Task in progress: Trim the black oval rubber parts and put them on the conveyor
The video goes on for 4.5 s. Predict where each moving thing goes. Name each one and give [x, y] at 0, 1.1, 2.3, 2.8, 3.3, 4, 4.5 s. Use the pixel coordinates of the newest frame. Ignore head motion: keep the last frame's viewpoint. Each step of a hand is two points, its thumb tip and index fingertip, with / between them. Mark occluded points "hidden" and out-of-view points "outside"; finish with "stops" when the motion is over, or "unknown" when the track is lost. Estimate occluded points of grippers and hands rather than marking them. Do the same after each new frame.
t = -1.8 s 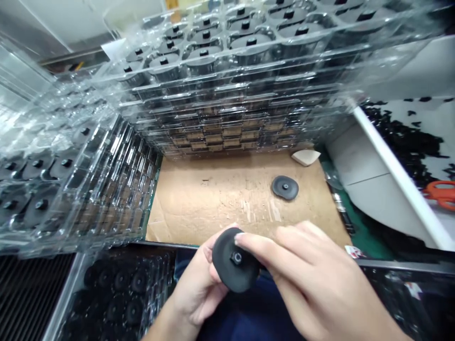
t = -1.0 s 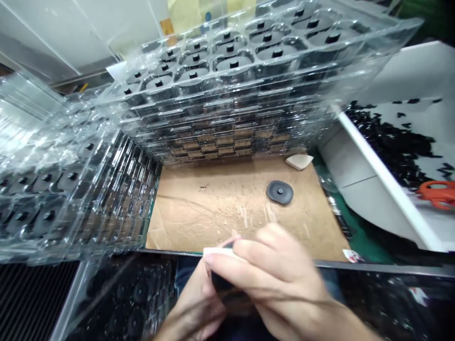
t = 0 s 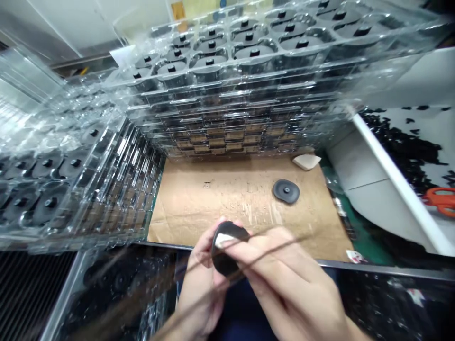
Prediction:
black oval rubber part: [227, 249] [222, 231] [219, 270] hidden hidden [211, 229] [214, 246]
white triangular sponge: [226, 242] [270, 218] [243, 243] [236, 249] [220, 245] [199, 241] [231, 245]
left hand: [231, 268]/[221, 221] [214, 238]/[214, 210] [200, 287]/[222, 237] unknown
right hand: [268, 270]/[244, 253] [267, 226]/[257, 205] [254, 233]/[242, 225] [241, 258]/[218, 264] [243, 247]/[218, 250] [222, 249]/[199, 240] [244, 247]/[222, 241]

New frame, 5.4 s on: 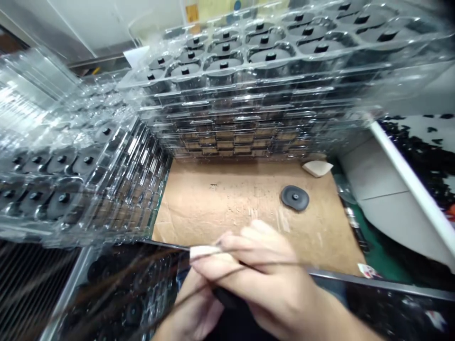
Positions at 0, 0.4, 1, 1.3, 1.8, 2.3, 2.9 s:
black oval rubber part: [229, 295] [228, 269] [228, 244] [226, 248] [222, 240] [239, 258] [241, 277]
white triangular sponge: [204, 253] [207, 250] [212, 246] [266, 226] stops
left hand: [211, 274]/[226, 240] [217, 267]/[223, 233] [224, 257]/[227, 225] [225, 265]/[215, 221] [204, 240]/[214, 212] [253, 288]/[210, 214] [254, 316]/[220, 224]
right hand: [244, 257]/[219, 251] [243, 244]/[220, 250] [247, 259]/[226, 241] [265, 227]/[255, 220] [266, 233]/[255, 228] [253, 265]/[242, 253] [260, 290]/[257, 287]

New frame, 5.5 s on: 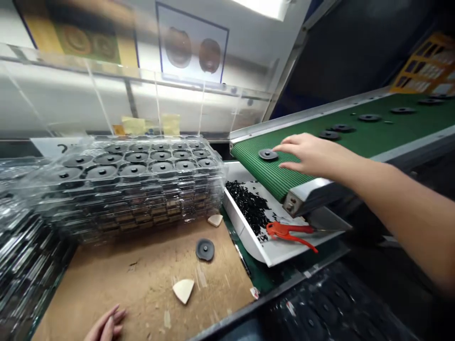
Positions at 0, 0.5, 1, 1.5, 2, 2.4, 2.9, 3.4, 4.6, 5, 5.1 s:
white triangular sponge: [183, 290] [183, 290] [183, 290] [167, 299] [137, 310] [130, 340] outside [122, 314] [121, 340] [160, 295] [171, 283]
black oval rubber part: [268, 154] [241, 160] [183, 235] [103, 338] [117, 329] [118, 328] [119, 330] [119, 327] [133, 326] outside [137, 326]
right hand: [278, 161]/[274, 154] [237, 177]/[235, 145] unknown

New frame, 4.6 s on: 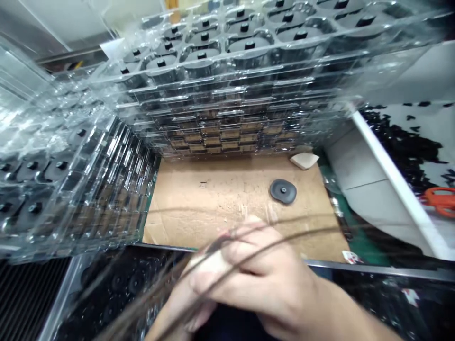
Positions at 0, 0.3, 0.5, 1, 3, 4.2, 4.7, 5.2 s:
white triangular sponge: [211, 266] [240, 229] [250, 217] [221, 239] [194, 251] [219, 262] [240, 279] [237, 262]
black oval rubber part: [217, 246] [224, 278] [220, 246] [217, 250] [215, 283] [215, 246] [226, 252] [224, 266]
left hand: [228, 273]/[234, 239] [229, 257]/[234, 235] [219, 258]/[217, 223] [219, 243]/[216, 215] [201, 279]/[222, 234] [222, 261]/[213, 222] [217, 265]/[225, 227] [210, 278]/[227, 239]
right hand: [238, 262]/[212, 270] [227, 257]/[205, 261] [246, 217]/[235, 212] [238, 239]/[221, 223] [230, 276]/[200, 273] [230, 266]/[206, 253] [256, 276]/[231, 271] [239, 232]/[218, 233]

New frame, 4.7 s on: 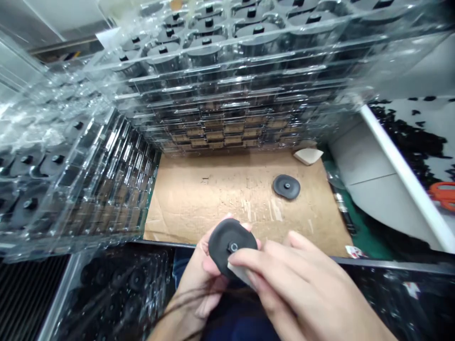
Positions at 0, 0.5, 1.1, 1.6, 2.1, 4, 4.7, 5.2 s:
white triangular sponge: [242, 274] [239, 260] [235, 245] [240, 254] hidden [234, 209] [180, 270] [248, 225]
black oval rubber part: [232, 248] [231, 262] [231, 269] [231, 275] [221, 264] [219, 261] [214, 246] [212, 241]
left hand: [224, 261]/[230, 223] [218, 275]/[233, 235] unknown
right hand: [265, 272]/[238, 267] [246, 228]/[224, 229] [265, 251]/[241, 236] [242, 257]/[217, 264] [240, 259]/[212, 251] [242, 216]/[225, 208] [222, 258]/[196, 259] [244, 230]/[234, 214]

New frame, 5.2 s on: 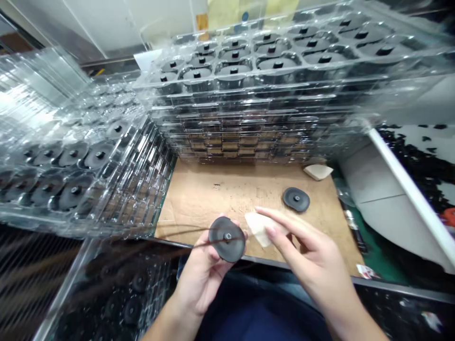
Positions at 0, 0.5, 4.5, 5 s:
white triangular sponge: [260, 227] [257, 226] [239, 221] [239, 221]
black oval rubber part: [227, 239] [223, 248] hidden hidden
left hand: [224, 248]/[224, 220] [216, 263]/[220, 215] unknown
right hand: [257, 231]/[247, 216] [260, 222]/[251, 215] unknown

